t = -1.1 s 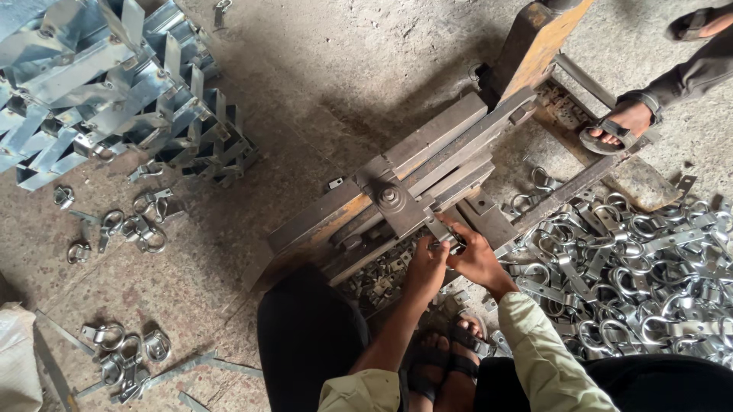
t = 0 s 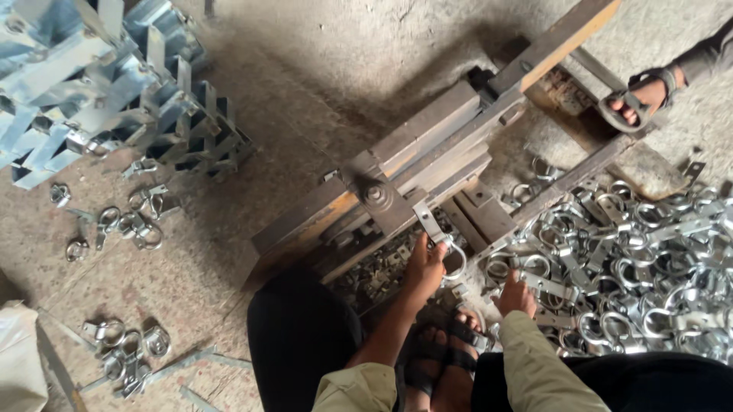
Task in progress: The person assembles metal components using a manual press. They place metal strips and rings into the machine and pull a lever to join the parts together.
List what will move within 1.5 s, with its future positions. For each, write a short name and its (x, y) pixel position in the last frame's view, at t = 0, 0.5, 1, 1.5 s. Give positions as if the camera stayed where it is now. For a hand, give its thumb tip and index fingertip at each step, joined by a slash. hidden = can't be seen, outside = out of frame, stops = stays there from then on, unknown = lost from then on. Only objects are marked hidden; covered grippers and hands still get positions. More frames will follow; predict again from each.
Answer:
metal ring with flat strap: hidden (542, 258) (523, 249) (491, 253)
left hand: (442, 246)/(436, 237) (451, 245)/(445, 231) (437, 235)/(436, 222) (431, 231)/(431, 220)
right hand: (488, 296)/(515, 263) (541, 251)/(541, 250) (510, 260)/(505, 245) (489, 262)/(478, 242)

